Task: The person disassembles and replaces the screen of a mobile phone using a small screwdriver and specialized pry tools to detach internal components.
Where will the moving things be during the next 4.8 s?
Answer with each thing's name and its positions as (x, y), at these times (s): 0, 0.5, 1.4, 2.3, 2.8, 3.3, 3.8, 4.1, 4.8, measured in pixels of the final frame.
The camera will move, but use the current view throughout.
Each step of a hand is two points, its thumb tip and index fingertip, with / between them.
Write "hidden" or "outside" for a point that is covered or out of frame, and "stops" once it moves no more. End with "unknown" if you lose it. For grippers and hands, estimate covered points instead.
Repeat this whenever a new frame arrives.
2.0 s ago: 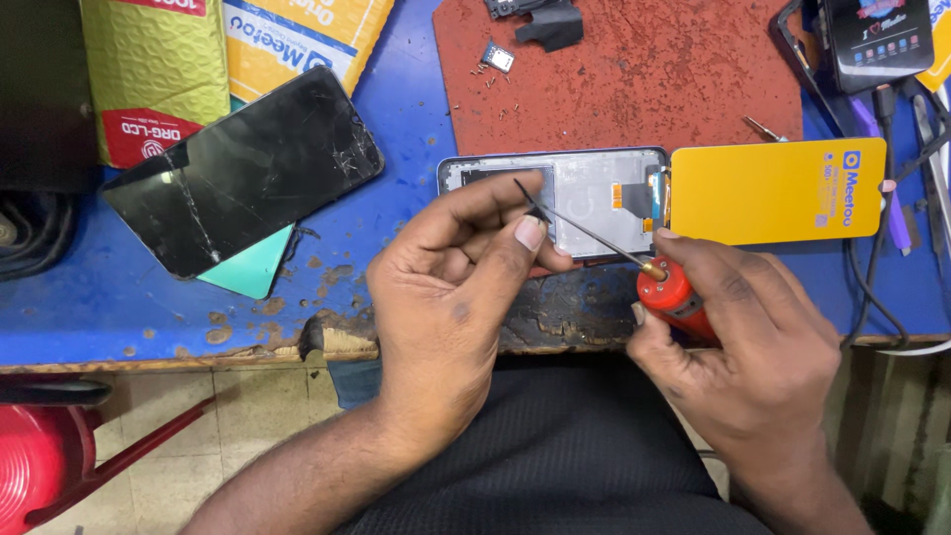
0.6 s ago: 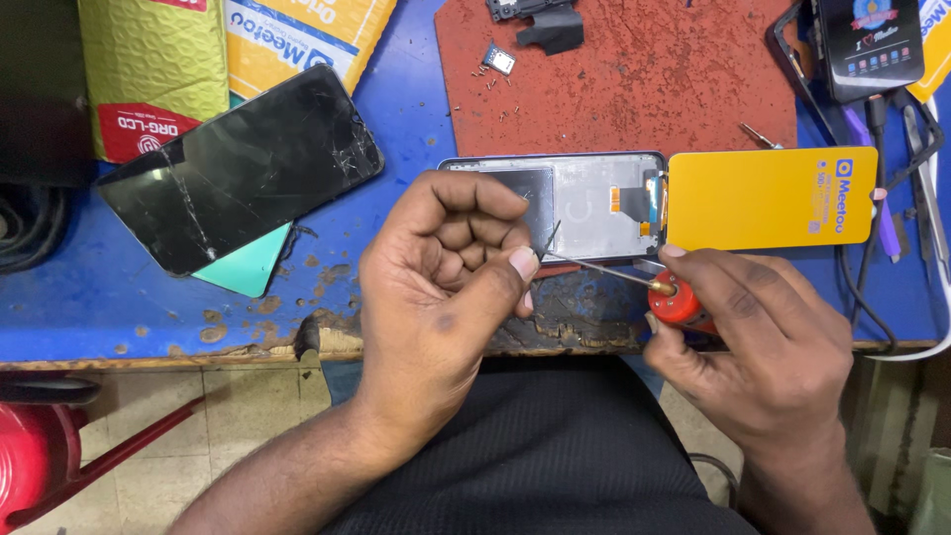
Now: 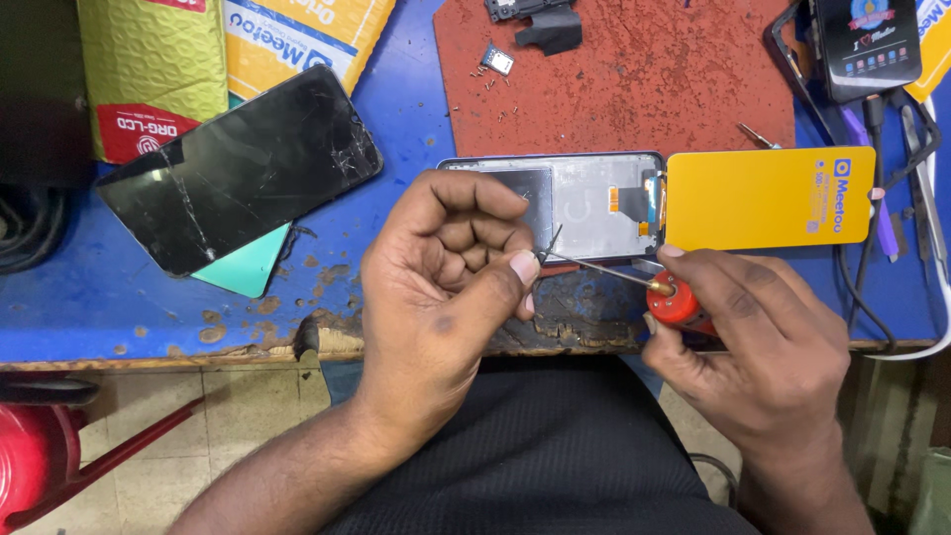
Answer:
red rotary glue-remover tool: (679, 305) (681, 310) (835, 32) (751, 13) stops
thin black earpiece grille strip: (551, 244) (555, 239) hidden (469, 263) (476, 215) (450, 226) (453, 224) (487, 200) (455, 235)
left hand: (526, 259)/(510, 207) (527, 257)/(503, 205) (385, 246)/(388, 243) (450, 282)/(436, 273) (385, 330)/(390, 284) (411, 307)/(412, 265) (419, 313)/(428, 260) (451, 336)/(466, 273) (404, 337)/(412, 295)
right hand: (656, 304)/(678, 250) (655, 310)/(680, 253) (796, 86)/(833, 23) (504, 267)/(493, 234) (515, 192)/(500, 174) (474, 205)/(448, 193) (502, 190)/(452, 190) (536, 150)/(493, 160) (499, 209)/(456, 202)

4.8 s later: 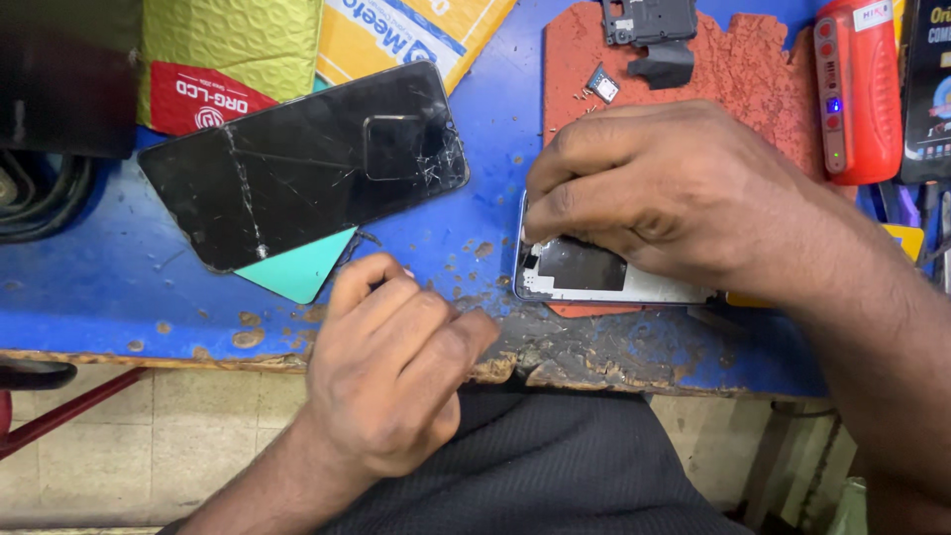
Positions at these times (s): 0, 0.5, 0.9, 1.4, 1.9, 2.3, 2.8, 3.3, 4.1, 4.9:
left hand: (459, 360)/(481, 319) (497, 344)/(506, 298) (511, 354)/(529, 281) (518, 347)/(526, 274) (516, 333)/(521, 263) (514, 330)/(517, 255) (512, 331)/(511, 256) (503, 338)/(516, 259) (496, 332)/(518, 258) (498, 342)/(524, 279)
right hand: (579, 235)/(539, 222) (569, 235)/(533, 219) (568, 243)/(530, 222) (589, 210)/(573, 183) (573, 287)/(551, 246) (556, 289)/(539, 246) (558, 292)/(540, 251) (566, 278)/(548, 239) (560, 282)/(533, 221) (580, 274)/(547, 223)

